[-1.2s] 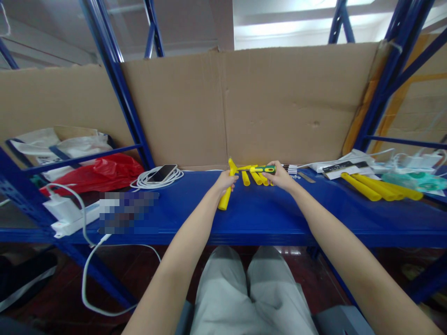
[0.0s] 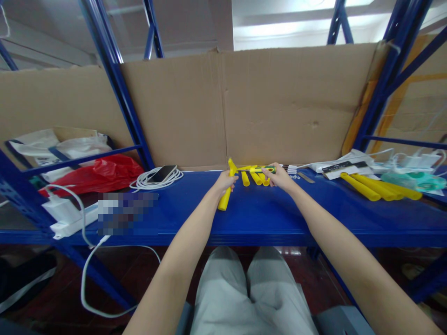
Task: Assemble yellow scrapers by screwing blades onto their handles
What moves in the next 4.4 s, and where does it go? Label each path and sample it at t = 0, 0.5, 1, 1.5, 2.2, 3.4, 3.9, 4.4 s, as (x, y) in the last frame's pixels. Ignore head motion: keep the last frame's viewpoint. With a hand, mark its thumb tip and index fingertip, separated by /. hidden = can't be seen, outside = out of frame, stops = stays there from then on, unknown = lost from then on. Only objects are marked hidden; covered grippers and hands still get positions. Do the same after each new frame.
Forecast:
green and yellow screwdriver: (262, 169) (261, 170) (262, 169) (262, 169) (262, 169) (263, 170) (266, 169) (258, 188)
right hand: (259, 169)/(267, 169) (258, 172)/(267, 168) (258, 170)/(267, 167) (259, 168)/(268, 171) (259, 167)/(269, 171) (259, 167)/(268, 170) (262, 168)/(270, 168) (261, 192)/(262, 186)

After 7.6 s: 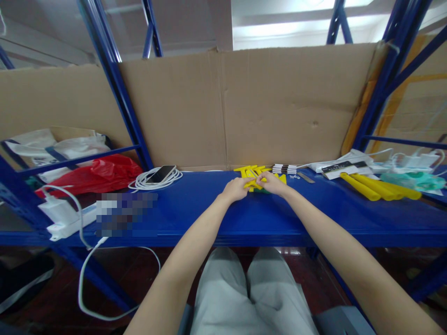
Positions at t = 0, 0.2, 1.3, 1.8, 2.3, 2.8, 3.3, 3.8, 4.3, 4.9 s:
yellow plastic scraper: (247, 185) (247, 185) (245, 181) (237, 180) (237, 180) (237, 180) (238, 180) (238, 181) (241, 186) (244, 188)
left hand: (248, 188)/(253, 178) (247, 188)/(254, 179) (247, 183)/(255, 171) (242, 169)/(235, 159) (243, 168)/(235, 160) (243, 171)/(236, 161) (243, 171)/(238, 161) (245, 172)/(239, 162) (250, 176)/(246, 166) (254, 179)/(252, 169)
right hand: (259, 182)/(256, 185) (258, 181)/(256, 184) (264, 166)/(260, 166) (299, 180)/(296, 175) (298, 180)/(296, 176) (295, 180)/(292, 177) (291, 179)/(288, 178) (290, 181)/(286, 179) (282, 173)/(279, 174) (259, 168)/(259, 170)

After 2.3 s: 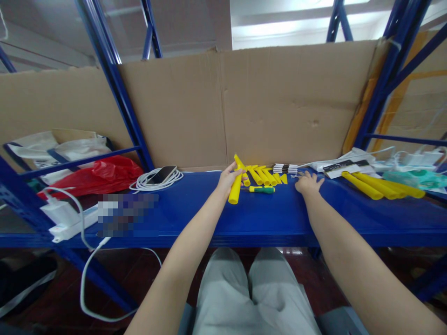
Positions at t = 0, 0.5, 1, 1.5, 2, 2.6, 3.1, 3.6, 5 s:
yellow plastic scraper: (237, 180) (237, 180) (238, 180) (239, 181) (242, 185) (245, 188) stops
left hand: (244, 168)/(236, 160) (243, 171)/(237, 161) (244, 171)/(238, 161) (246, 172)/(239, 162) (250, 175)/(246, 166) (254, 179)/(253, 169) stops
right hand: (299, 179)/(296, 176) (296, 180)/(293, 176) (292, 179)/(289, 177) (291, 180)/(287, 178) (283, 173)/(279, 173) (260, 168)/(260, 170) (259, 169)/(260, 170) (259, 171)/(260, 173) (257, 170)/(259, 167)

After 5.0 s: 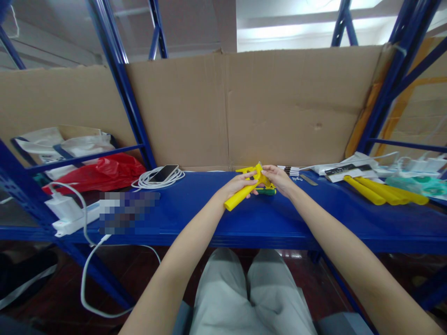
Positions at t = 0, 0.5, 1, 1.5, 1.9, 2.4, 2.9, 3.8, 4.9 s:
yellow plastic scraper: (247, 189) (247, 189) (236, 180) (237, 181) (239, 183) stops
green and yellow screwdriver: (263, 192) (263, 192) (261, 191) (265, 183) (274, 170) stops
left hand: (257, 182)/(257, 170) (257, 183)/(257, 171) (239, 172)/(236, 163) (241, 172)/(237, 165) (244, 175)/(239, 166) stops
right hand: (258, 171)/(261, 169) (257, 171)/(260, 170) (260, 192)/(262, 189) (267, 186)/(264, 183) (275, 172)/(271, 168) (274, 173)/(270, 169) (274, 173)/(270, 169) (273, 161)/(281, 161) (273, 161)/(277, 168)

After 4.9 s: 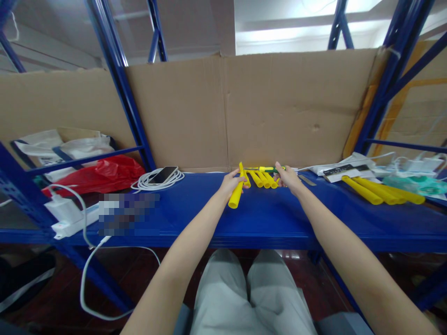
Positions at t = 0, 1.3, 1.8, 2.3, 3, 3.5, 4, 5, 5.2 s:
right hand: (272, 162)/(276, 169) (278, 158)/(276, 167) (274, 159)/(274, 167) (278, 161)/(276, 171) (283, 153)/(276, 161) (280, 155)/(276, 163) (281, 154)/(277, 162) (279, 155)/(278, 156) (276, 158)/(276, 159)

